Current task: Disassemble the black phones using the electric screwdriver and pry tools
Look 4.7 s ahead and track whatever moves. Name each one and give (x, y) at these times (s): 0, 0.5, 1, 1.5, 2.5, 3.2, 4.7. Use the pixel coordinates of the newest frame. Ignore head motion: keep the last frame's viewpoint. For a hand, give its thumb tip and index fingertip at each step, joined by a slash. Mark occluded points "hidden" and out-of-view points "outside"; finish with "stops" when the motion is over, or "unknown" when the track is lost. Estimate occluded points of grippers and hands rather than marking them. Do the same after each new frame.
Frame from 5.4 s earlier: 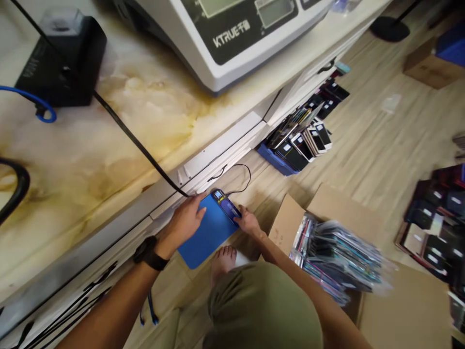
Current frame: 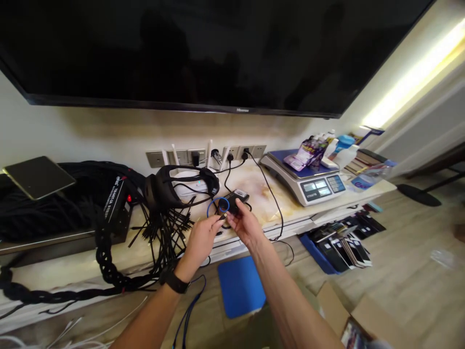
black USB charging hub: (236, 201) (232, 205) (227, 208) (229, 209) (235, 209) (232, 211) (231, 209)
black USB cable: (221, 219) (220, 217) (220, 217) (216, 219) (218, 247) stops
blue USB cable: (217, 204) (217, 204) (217, 204) (212, 210) (221, 211) (218, 209) (212, 214)
left hand: (221, 220)/(224, 223) (219, 217)/(222, 218) (218, 217)/(220, 219) (215, 220)/(216, 227) (213, 218)/(216, 222) (219, 223)/(219, 231) (214, 219)/(213, 227)
right hand: (236, 200)/(233, 204) (233, 203)/(229, 207) (232, 205)/(227, 210) (227, 208)/(224, 212) (239, 210)/(234, 213) (239, 205)/(230, 212) (225, 211)/(220, 216)

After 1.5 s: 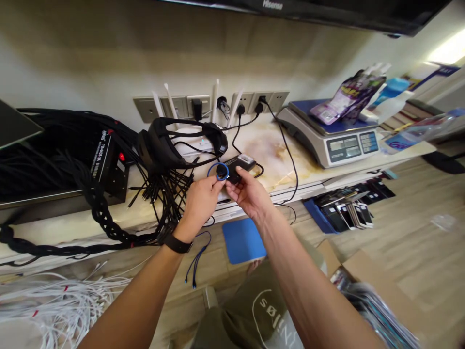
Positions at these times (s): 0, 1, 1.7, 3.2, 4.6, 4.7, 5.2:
black USB cable: (222, 182) (224, 209) stops
blue USB cable: (218, 171) (229, 171) (225, 168) (218, 174) (209, 178) stops
left hand: (222, 180)/(223, 189) (220, 178)/(223, 183) (227, 183)/(227, 192) (221, 180)/(220, 188) (199, 188)/(203, 179) (190, 190)/(197, 180) (161, 169)/(179, 146)
right hand: (236, 168)/(232, 172) (250, 170)/(244, 172) (250, 164)/(240, 172) (233, 171)/(228, 176) (225, 165)/(226, 173) (226, 166)/(229, 175) (242, 190)/(242, 187)

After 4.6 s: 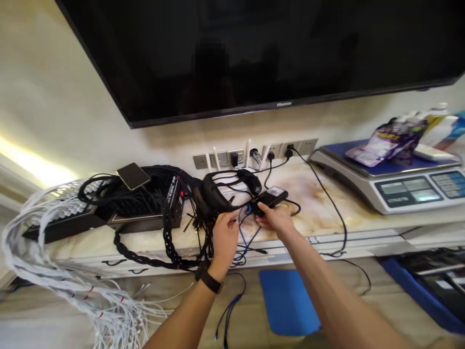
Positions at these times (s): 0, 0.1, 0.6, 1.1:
left hand: (235, 223)/(239, 215) (228, 223)/(234, 216) (208, 205)/(221, 188) (211, 200)/(216, 181)
right hand: (258, 204)/(259, 211) (259, 205)/(261, 213) (274, 229)/(274, 226) (301, 261)/(294, 256)

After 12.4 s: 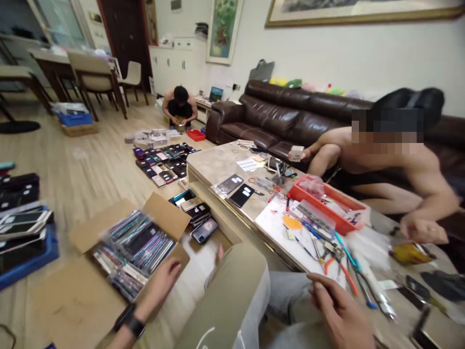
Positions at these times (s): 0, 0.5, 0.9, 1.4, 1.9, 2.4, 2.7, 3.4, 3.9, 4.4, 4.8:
black Honor phone: (241, 195) (252, 191) (259, 184) (318, 288) (308, 295) (288, 274) (287, 275) (287, 277) (288, 281) (290, 278) (285, 271)
black phone back cover: (241, 195) (252, 191) (259, 184) (318, 288) (309, 296) (290, 275) (288, 275) (288, 277) (289, 281) (293, 274) (289, 268)
left hand: (184, 265)/(186, 267) (248, 202)/(246, 193) (255, 189)/(249, 189) (273, 269)/(297, 286) (285, 287)/(286, 273) (269, 266)/(261, 257) (268, 264)/(259, 255) (284, 290)/(255, 245) (291, 302)/(253, 244) (287, 284)/(255, 241) (269, 271)/(258, 253)

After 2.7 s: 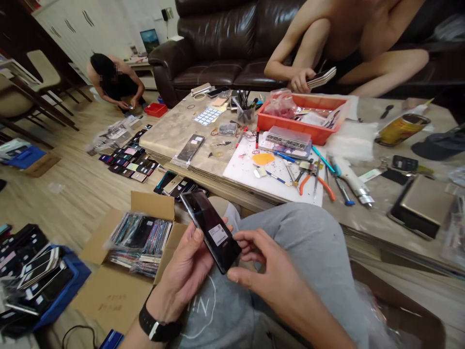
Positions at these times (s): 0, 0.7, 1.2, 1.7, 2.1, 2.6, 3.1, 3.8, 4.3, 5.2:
black Honor phone: (211, 231) (209, 234) (215, 236) (210, 234) (194, 233) (193, 231) (189, 240) (181, 245) (180, 248) (175, 256)
black phone back cover: (212, 231) (211, 233) (216, 235) (214, 228) (201, 226) (204, 221) (208, 216) (201, 223) (191, 242) (184, 248)
left hand: (203, 225)/(212, 214) (221, 243)/(202, 207) (232, 250)/(203, 206) (224, 235)/(202, 202) (204, 231)/(205, 214) (199, 229)/(205, 216) (196, 233)/(204, 218) (197, 234)/(207, 227) (205, 232)/(209, 224) (208, 239)/(209, 231)
right hand: (232, 270)/(231, 240) (235, 274)/(222, 249) (244, 275)/(224, 247) (245, 258)/(230, 245) (232, 247)/(223, 234) (232, 244)/(221, 232) (233, 232)/(225, 222) (240, 235)/(224, 221) (233, 240)/(212, 233) (218, 225)/(196, 221)

